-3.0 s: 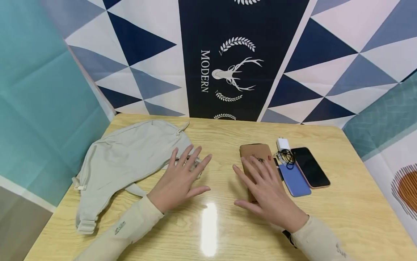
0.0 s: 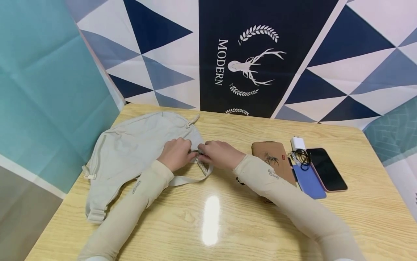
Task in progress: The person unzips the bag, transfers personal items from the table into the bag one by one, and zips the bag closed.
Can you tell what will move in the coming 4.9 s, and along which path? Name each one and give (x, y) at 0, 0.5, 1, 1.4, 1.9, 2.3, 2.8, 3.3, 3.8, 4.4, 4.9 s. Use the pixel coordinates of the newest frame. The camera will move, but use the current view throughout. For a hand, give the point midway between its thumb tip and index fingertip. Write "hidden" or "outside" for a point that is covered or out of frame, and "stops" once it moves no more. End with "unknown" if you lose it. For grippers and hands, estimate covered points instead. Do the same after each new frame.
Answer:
light gray sling bag: (142, 146) (143, 147) (151, 148) (158, 148) (166, 145) (171, 145) (174, 145) (175, 145) (180, 145) (186, 147) (187, 149)
left hand: (198, 154) (198, 157) (203, 156) (209, 156) (213, 155) (217, 154) (215, 159) (208, 162) (200, 163) (191, 167) (179, 170)
right hand: (207, 156) (210, 157) (220, 153) (223, 155) (232, 154) (237, 158) (240, 163) (242, 167) (244, 170) (249, 175) (252, 179)

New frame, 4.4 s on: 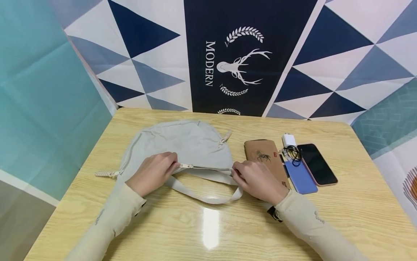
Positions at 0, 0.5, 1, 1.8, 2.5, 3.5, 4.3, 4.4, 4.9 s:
light gray sling bag: (177, 147) (178, 149) (183, 147) (183, 146) (185, 146) (188, 144) (193, 150) stops
left hand: (184, 167) (171, 171) (155, 169) (152, 174) (181, 167) (179, 154) (188, 163) (189, 165) (188, 159)
right hand: (241, 173) (244, 176) (248, 173) (245, 173) (280, 173) (272, 187) (271, 186) (271, 188) (251, 184)

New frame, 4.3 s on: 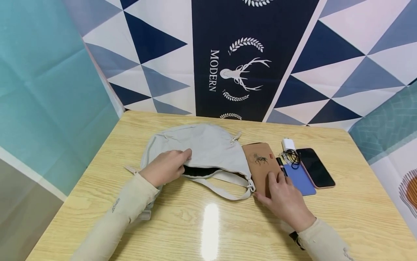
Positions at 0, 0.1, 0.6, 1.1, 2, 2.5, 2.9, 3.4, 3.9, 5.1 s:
left hand: (192, 162) (192, 164) (191, 158) (192, 150) (185, 113) (190, 118) (193, 125) (194, 136) stops
right hand: (270, 186) (270, 188) (251, 183) (195, 190) (199, 202) (200, 203) (206, 208) (238, 185) (249, 170) (266, 182)

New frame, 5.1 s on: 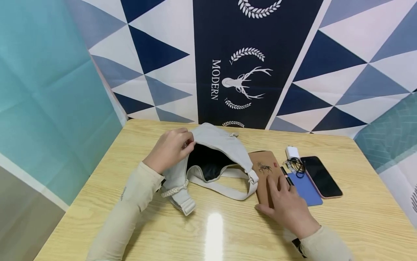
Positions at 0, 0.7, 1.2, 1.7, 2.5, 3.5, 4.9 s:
brown long wallet: (269, 175) (270, 177) (277, 179) (275, 178) (242, 191) (237, 179) (227, 172)
left hand: (199, 144) (198, 144) (198, 144) (199, 145) (199, 145) (199, 147) (206, 152)
right hand: (270, 190) (277, 189) (289, 194) (289, 198) (260, 214) (254, 198) (239, 188)

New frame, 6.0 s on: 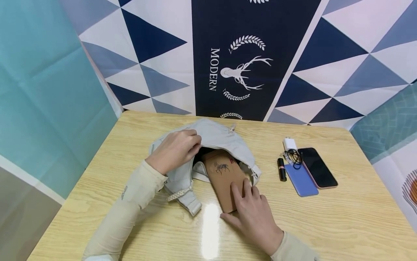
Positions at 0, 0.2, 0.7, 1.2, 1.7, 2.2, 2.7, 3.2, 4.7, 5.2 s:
brown long wallet: (225, 178) (225, 175) (218, 169) (208, 167) (209, 168) (209, 165) (209, 163) (215, 158) (217, 162) (217, 162)
left hand: (205, 146) (205, 146) (206, 145) (206, 145) (206, 145) (208, 146) (209, 146) (211, 131) (208, 123) (201, 145)
right hand: (234, 200) (235, 192) (222, 186) (212, 184) (217, 183) (216, 178) (216, 175) (225, 174) (249, 164) (258, 153)

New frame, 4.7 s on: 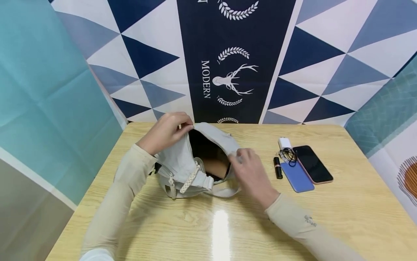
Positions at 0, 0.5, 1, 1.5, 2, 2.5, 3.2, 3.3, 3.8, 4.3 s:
blue ID card holder: (297, 176) (297, 176) (297, 176) (297, 176) (297, 176) (292, 174) (296, 179) (301, 178) (304, 181) (276, 182)
left hand: (199, 127) (195, 147) (206, 162) (206, 154) (204, 151) stops
right hand: (241, 162) (250, 152) (249, 158) (254, 164) (289, 166) (300, 184) (307, 191) (313, 190) (324, 182) (294, 187)

